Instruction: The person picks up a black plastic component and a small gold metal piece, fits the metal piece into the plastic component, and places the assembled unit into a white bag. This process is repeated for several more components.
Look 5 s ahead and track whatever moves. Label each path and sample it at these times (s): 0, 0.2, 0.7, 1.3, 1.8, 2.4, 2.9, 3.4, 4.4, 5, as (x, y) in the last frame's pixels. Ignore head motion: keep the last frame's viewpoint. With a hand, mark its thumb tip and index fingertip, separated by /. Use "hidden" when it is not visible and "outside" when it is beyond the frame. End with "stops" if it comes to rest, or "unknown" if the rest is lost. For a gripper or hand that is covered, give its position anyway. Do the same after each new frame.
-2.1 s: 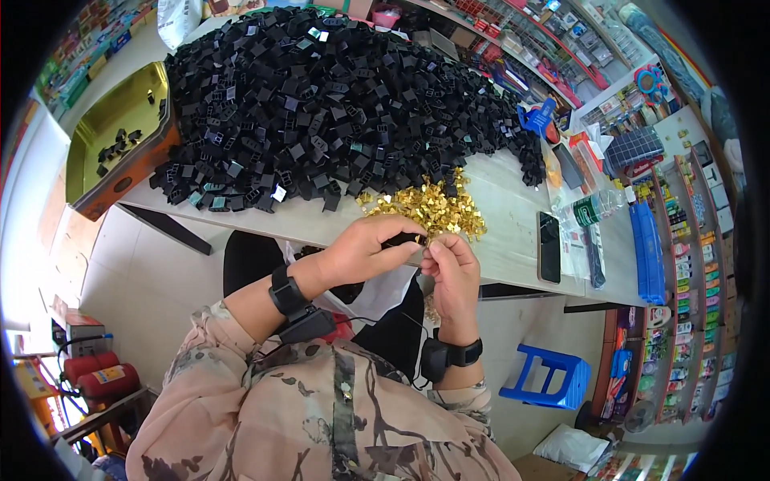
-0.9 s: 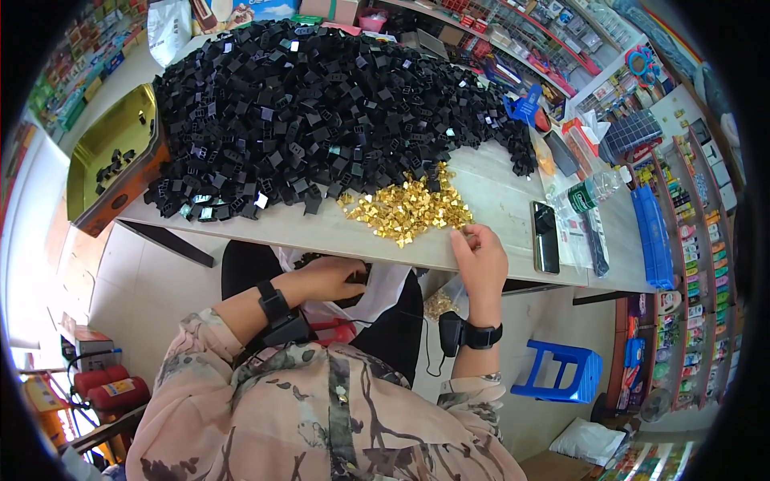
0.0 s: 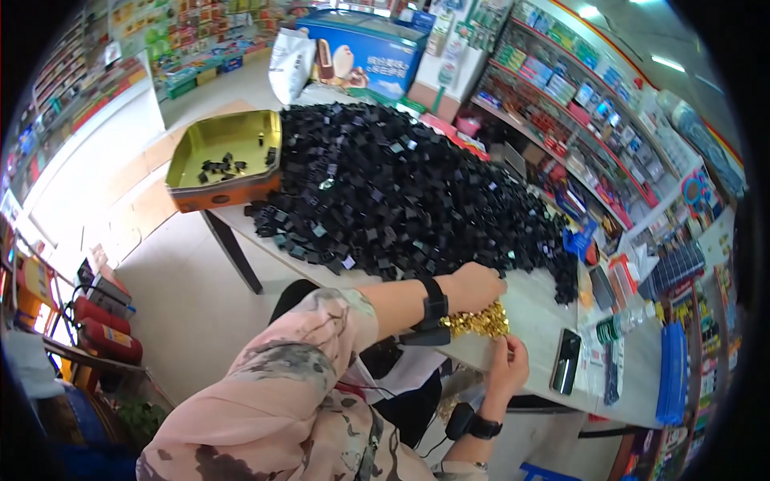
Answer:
black plastic component: hidden hidden (446, 334) (447, 340) (433, 350) (433, 357) (438, 346) (442, 311) (441, 315) (442, 320)
small gold metal piece: hidden hidden hidden (458, 347) (438, 354) (442, 357) hidden hidden hidden hidden
small gold metal piece: hidden hidden hidden hidden hidden hidden hidden hidden (486, 324) (453, 328)
left hand: (485, 295)/(490, 291) (486, 286)/(492, 273) (446, 344)/(459, 330) (442, 349)/(457, 334) (429, 358)/(443, 346) (423, 361)/(440, 353) (430, 352)/(447, 343) (442, 325)/(451, 313) (440, 322)/(450, 313) (441, 330)/(452, 320)
right hand: (502, 339)/(505, 337) (507, 338)/(511, 335) (464, 345)/(464, 343) (467, 349)/(463, 354) (446, 360)/(440, 363) (440, 364)/(436, 368) (451, 352)/(443, 353) (473, 334)/(477, 335) (489, 330)/(489, 323) (461, 332)/(462, 322)

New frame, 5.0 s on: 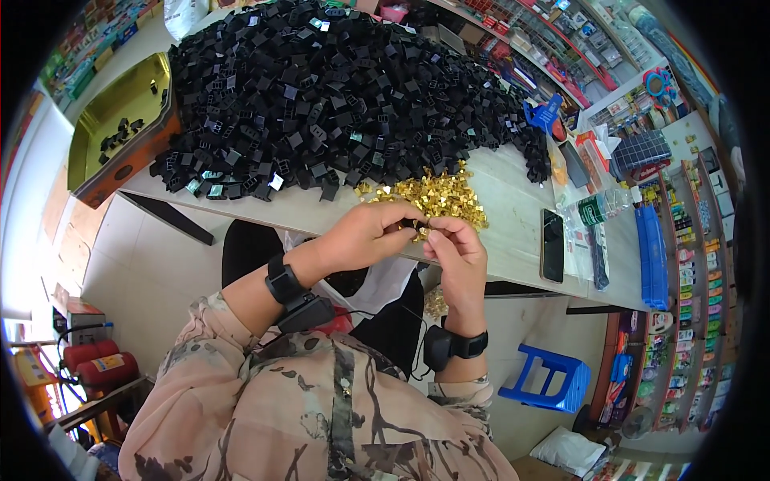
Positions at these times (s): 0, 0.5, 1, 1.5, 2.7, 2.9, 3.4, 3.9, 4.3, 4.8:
black plastic component: hidden hidden hidden (384, 141) (411, 231) (413, 227) (412, 235) (399, 207) (405, 212) (406, 212)
left hand: (410, 236)/(420, 221) (411, 240)/(423, 226) (409, 244)/(424, 230) (384, 151)/(379, 143) (409, 238)/(414, 223) (410, 239)/(419, 224) (414, 240)/(426, 226) (412, 221)/(410, 208) (407, 219)/(416, 200) (404, 219)/(416, 204)
right hand: (434, 234)/(432, 221) (432, 236)/(432, 228) (424, 240)/(419, 241) (453, 239)/(457, 234) (435, 235)/(432, 236) (434, 238)/(430, 239) (427, 240)/(423, 240) (434, 247)/(439, 239) (435, 235)/(442, 229) (442, 239)/(446, 230)

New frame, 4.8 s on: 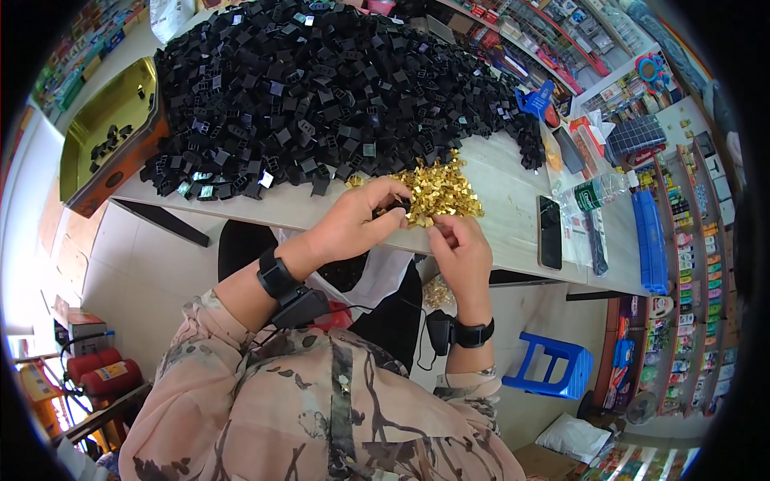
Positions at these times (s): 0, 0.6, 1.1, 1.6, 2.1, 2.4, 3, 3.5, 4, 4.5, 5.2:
black plastic component: (399, 204) (398, 210) (400, 209) (401, 211) (404, 217) (400, 218) (403, 223) (404, 221) (405, 227) (406, 230) (404, 218)
small gold metal piece: hidden hidden (443, 212) (439, 207) (416, 217) (415, 219) (412, 224) (418, 223) (410, 227) (407, 228) (410, 217)
left hand: (398, 212)/(409, 196) (399, 216)/(410, 200) (401, 217)/(411, 204) (401, 220)/(412, 207) (401, 223)/(414, 215) (400, 223)/(411, 221) (401, 227)/(415, 214) (402, 231)/(415, 218) (398, 233)/(415, 219) (396, 236)/(413, 223) (394, 223)/(408, 215)
right hand: (437, 230)/(442, 221) (435, 224)/(438, 215) (445, 215)/(445, 207) (444, 212)/(446, 204) (426, 220)/(426, 210) (419, 225)/(417, 214) (422, 226)/(419, 229) (427, 229)/(420, 229) (419, 227)/(415, 231) (421, 230)/(416, 236) (421, 222)/(416, 226)

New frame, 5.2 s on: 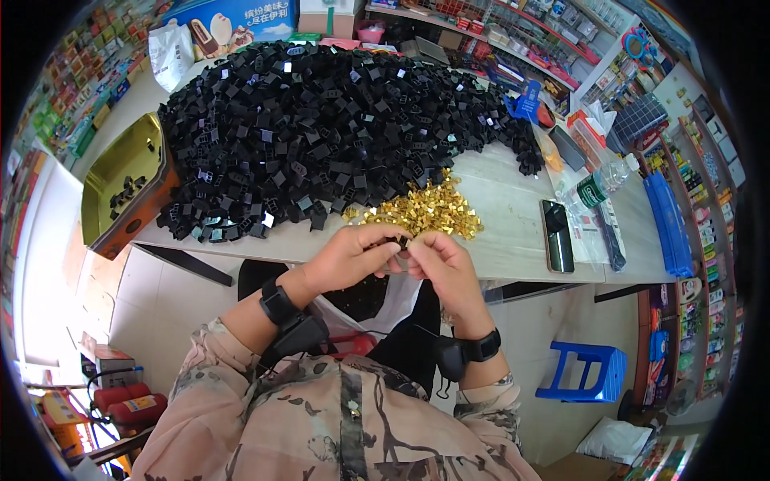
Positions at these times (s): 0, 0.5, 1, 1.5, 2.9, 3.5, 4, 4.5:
black plastic component: (401, 242) (373, 221) hidden hidden hidden hidden hidden hidden
black plastic component: hidden hidden hidden hidden (398, 240) (382, 226) (399, 226) (405, 238)
small gold metal piece: (405, 240) (378, 223) hidden hidden hidden hidden hidden hidden
left hand: (391, 248)/(405, 238) (366, 207)/(384, 211) (378, 189)/(373, 185) (377, 178)/(370, 172) (398, 250)/(410, 234) (392, 237)/(401, 222) (408, 237)/(414, 224) (409, 245)/(418, 231)
right hand: (416, 244)/(413, 248) (443, 247)/(444, 244) (435, 243)/(441, 237) (446, 241)/(448, 236) (424, 244)/(422, 245) (435, 241)/(440, 242) (440, 235)/(446, 228) (424, 237)/(423, 241)

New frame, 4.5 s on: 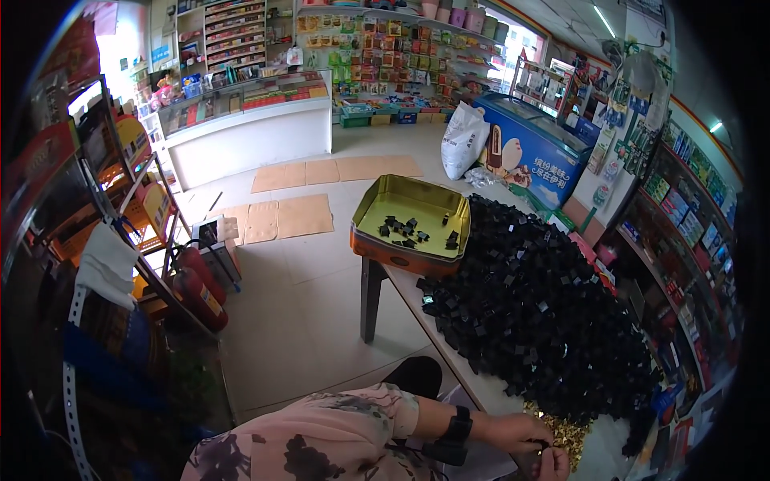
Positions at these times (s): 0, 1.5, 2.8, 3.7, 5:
black plastic component: (538, 444) (539, 426) (532, 446) hidden hidden
black plastic component: hidden hidden hidden (565, 406) (528, 447)
left hand: (536, 449)/(547, 445) (538, 434)/(551, 427) (526, 448)/(541, 446) (563, 403)/(568, 397) (523, 451)/(537, 447)

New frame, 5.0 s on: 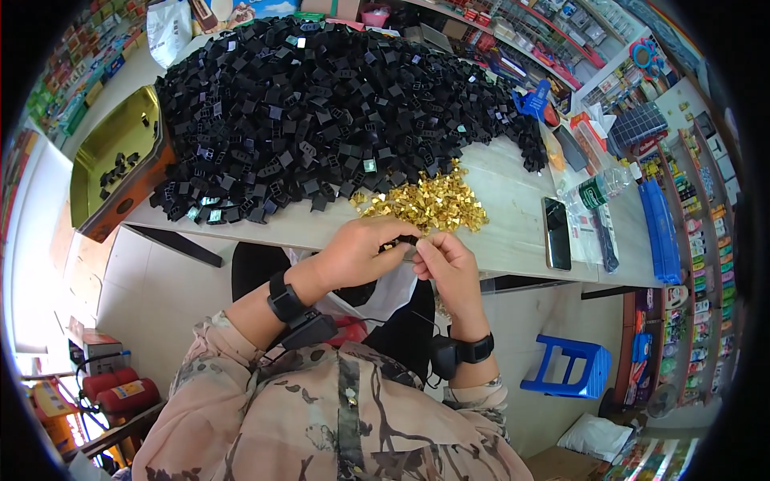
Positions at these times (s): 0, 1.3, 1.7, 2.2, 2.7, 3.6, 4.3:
black plastic component: (405, 240) (384, 205) (390, 202) (397, 233) (402, 233) (403, 240) (365, 265)
left hand: (404, 248)/(415, 233) (394, 213)/(399, 198) (387, 210)/(401, 195) (405, 242)/(417, 218) (404, 243)/(414, 225) (402, 247)/(416, 233) (375, 286)/(373, 273)
right hand: (423, 241)/(419, 247) (423, 238)/(429, 231) (431, 239)/(436, 235) (415, 233)/(416, 227) (432, 236)/(428, 235) (421, 245)/(419, 249) (415, 247)/(420, 241)

